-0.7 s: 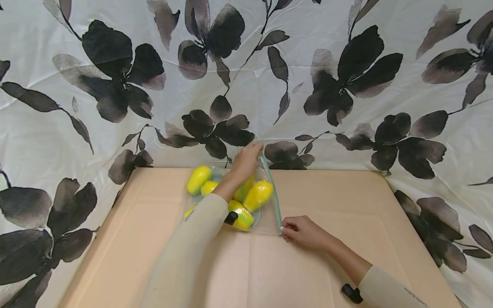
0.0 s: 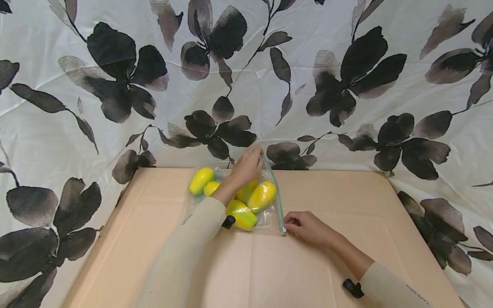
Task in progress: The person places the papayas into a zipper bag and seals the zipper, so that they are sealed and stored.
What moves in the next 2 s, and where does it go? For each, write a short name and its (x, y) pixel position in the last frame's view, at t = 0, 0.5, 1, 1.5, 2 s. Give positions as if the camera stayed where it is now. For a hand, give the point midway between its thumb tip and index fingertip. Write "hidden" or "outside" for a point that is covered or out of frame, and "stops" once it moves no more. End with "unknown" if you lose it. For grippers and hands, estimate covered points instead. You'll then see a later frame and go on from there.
left hand: (262, 157) (265, 164) (260, 168) (238, 170) (195, 177)
right hand: (283, 230) (284, 203) (277, 189) stops

